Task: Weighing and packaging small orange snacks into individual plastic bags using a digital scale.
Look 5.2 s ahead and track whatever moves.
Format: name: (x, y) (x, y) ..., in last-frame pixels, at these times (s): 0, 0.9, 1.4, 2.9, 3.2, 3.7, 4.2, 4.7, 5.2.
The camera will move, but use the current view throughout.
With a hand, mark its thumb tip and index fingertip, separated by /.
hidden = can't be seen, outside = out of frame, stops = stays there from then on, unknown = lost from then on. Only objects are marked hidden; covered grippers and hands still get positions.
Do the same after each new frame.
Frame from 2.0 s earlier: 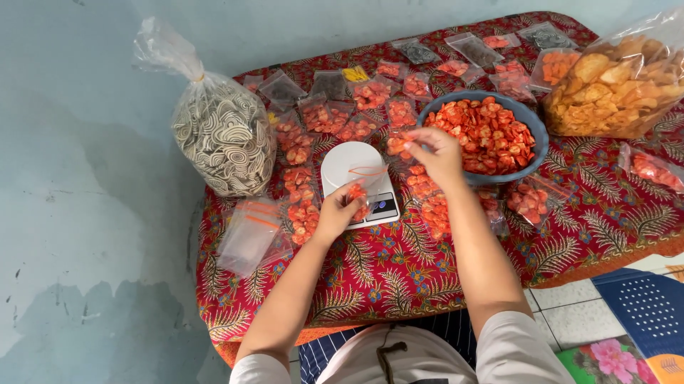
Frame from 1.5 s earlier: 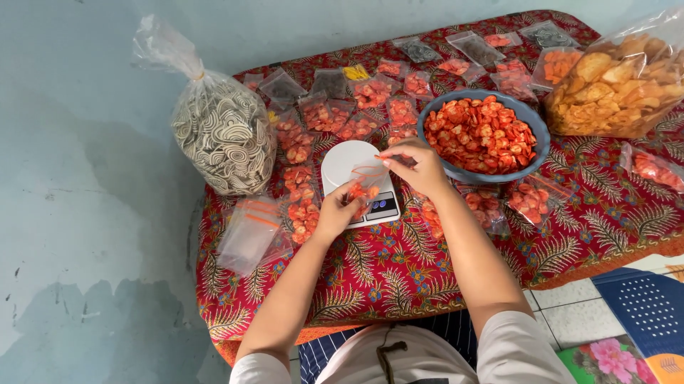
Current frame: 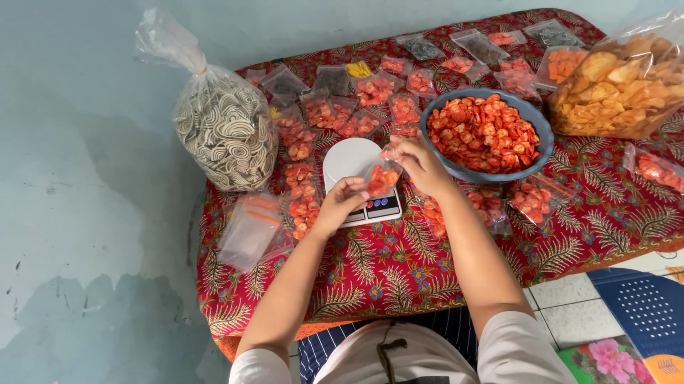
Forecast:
small clear zip bag of orange snacks: (381, 178) (345, 177) (349, 179) (359, 180) (361, 180) (364, 182) (369, 184) (372, 187) (365, 185)
small orange snack piece: hidden hidden hidden hidden hidden hidden (458, 132) (386, 160) hidden
left hand: (369, 194)/(364, 179) (353, 183)/(355, 178) (359, 185)/(358, 172) (359, 184)/(362, 177) (358, 184)/(359, 174) (364, 188)/(365, 176) stops
right hand: (396, 157)/(396, 160) (467, 127)/(465, 115) (456, 151)/(453, 149) (449, 133)/(448, 123) (462, 150)/(463, 148) (460, 151)/(459, 145) (455, 136)/(457, 130) (389, 154)/(387, 151) (424, 139)/(419, 134)

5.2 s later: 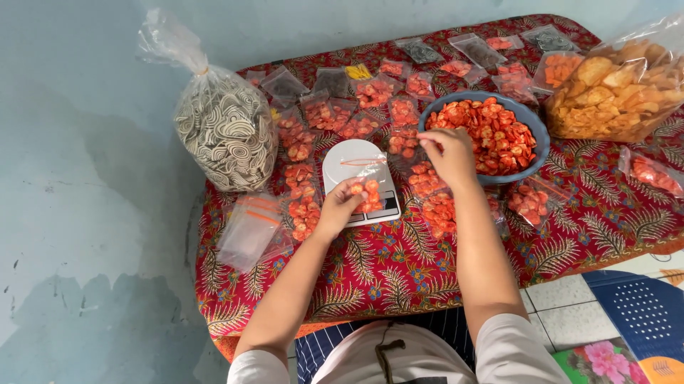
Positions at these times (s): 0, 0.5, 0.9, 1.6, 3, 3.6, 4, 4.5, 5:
small clear zip bag of orange snacks: (364, 187) (362, 183) (364, 184) (369, 187) (374, 191) (374, 190) (362, 179) (353, 172) (350, 171)
small orange snack piece: hidden hidden hidden (411, 139) (391, 162) hidden hidden hidden hidden
right hand: (423, 141)/(418, 137) (447, 155)/(451, 149) (449, 154)/(450, 152) (408, 146)/(415, 133) (382, 170)/(384, 158) (379, 164)/(379, 157) (378, 168)/(380, 144) (370, 171)/(371, 150) (369, 171)/(370, 159)

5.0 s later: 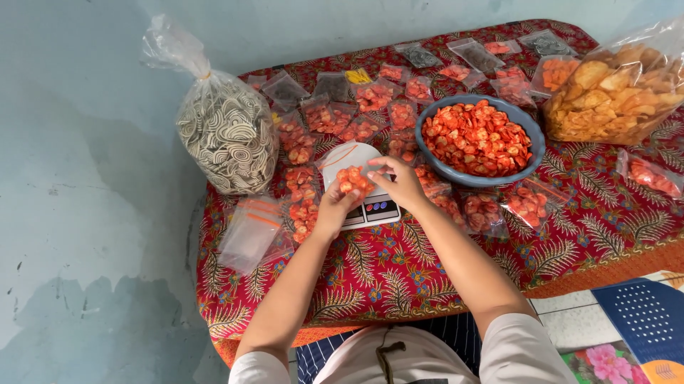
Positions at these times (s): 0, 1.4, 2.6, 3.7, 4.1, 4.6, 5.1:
small clear zip bag of orange snacks: (349, 174) (353, 182) (359, 194) (353, 186) (355, 187) (361, 190) (363, 188)
small orange snack piece: hidden hidden hidden hidden (441, 126) (440, 135) (422, 130)
left hand: (360, 190)/(355, 172) (333, 180)/(311, 157) (381, 206)/(347, 165) (374, 201)/(346, 169) (376, 204)/(349, 169) (381, 208)/(355, 170) (380, 208)/(351, 165)
right hand: (368, 174)/(369, 162) (377, 171)/(380, 167) (356, 188)/(355, 190) (435, 132)/(436, 129) (440, 126)/(442, 122) (443, 131)/(446, 126) (420, 138)/(424, 131)

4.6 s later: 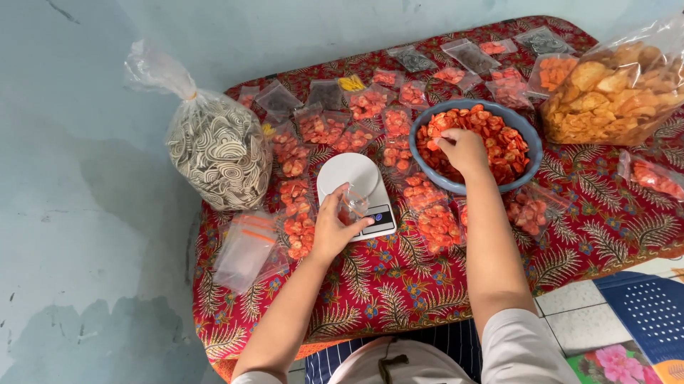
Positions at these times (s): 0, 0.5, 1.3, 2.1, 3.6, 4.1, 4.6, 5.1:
small clear zip bag of orange snacks: (354, 205) (356, 203) (362, 199) (358, 204) (360, 208) (353, 190) (347, 184) (347, 183)
small orange snack piece: (434, 143) (415, 141) hidden hidden hidden hidden hidden hidden
left hand: (374, 223)/(347, 185) (374, 223)/(343, 180) (375, 225)/(349, 180) (374, 223)/(348, 180) (372, 224)/(347, 180) (344, 210)/(344, 186) stops
right hand: (438, 140)/(440, 134) (412, 149)/(417, 142) (373, 181)/(368, 175) (426, 152)/(425, 146) (363, 200)/(362, 190) (377, 177)/(376, 169) (373, 177)/(371, 171) (379, 175)/(378, 172)

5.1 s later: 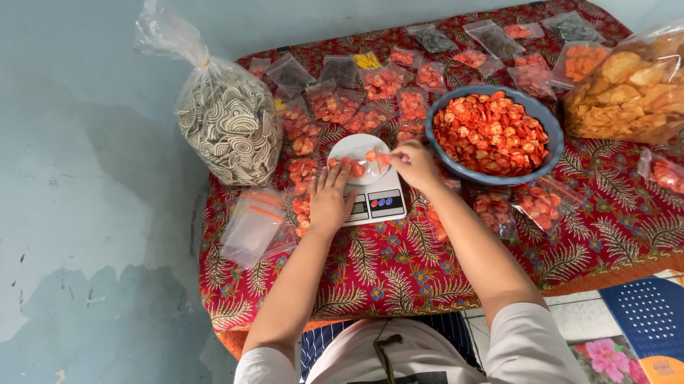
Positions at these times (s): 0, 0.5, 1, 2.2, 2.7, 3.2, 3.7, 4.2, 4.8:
small clear zip bag of orange snacks: (358, 165) (357, 174) (345, 164) (322, 155) (324, 155) (327, 157) (320, 154) (358, 161) (357, 158)
left hand: (356, 195)/(348, 166) (347, 188)/(340, 177) (339, 178)/(332, 172) (337, 174)/(324, 160) (334, 172)/(326, 164) (337, 174)/(329, 166) (326, 172)/(319, 159) (355, 176)/(352, 154) (333, 165)/(323, 150)
right hand: (391, 159)/(390, 156) (452, 129)/(459, 126) (398, 151)/(398, 138) (377, 202)/(369, 163) (379, 203)/(367, 167) (377, 205)/(364, 174) (379, 187)/(370, 160) (397, 141)/(405, 132) (385, 155)/(389, 153)

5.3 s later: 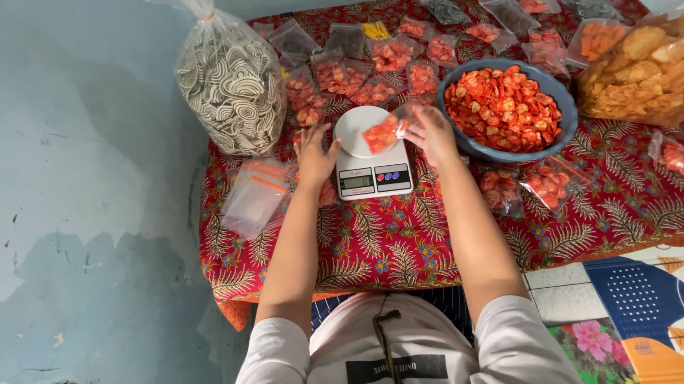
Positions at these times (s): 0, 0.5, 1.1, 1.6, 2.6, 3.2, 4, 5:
small clear zip bag of orange snacks: (387, 130) (416, 110) (411, 115) (406, 117) (393, 123) (387, 133) (368, 137) (375, 127)
left hand: (340, 139)/(330, 125) (350, 148)/(336, 124) (382, 181)/(367, 130) (383, 178)/(361, 124) (383, 174)/(356, 123) (382, 149)/(372, 149) (351, 131)/(353, 127) (349, 137)/(339, 118)
right hand: (416, 107)/(417, 110) (456, 97)/(452, 102) (449, 99)/(447, 104) (442, 100)/(441, 106) (423, 104)/(423, 112) (419, 105)/(420, 112) (409, 130)/(397, 134) (399, 133)/(404, 127)

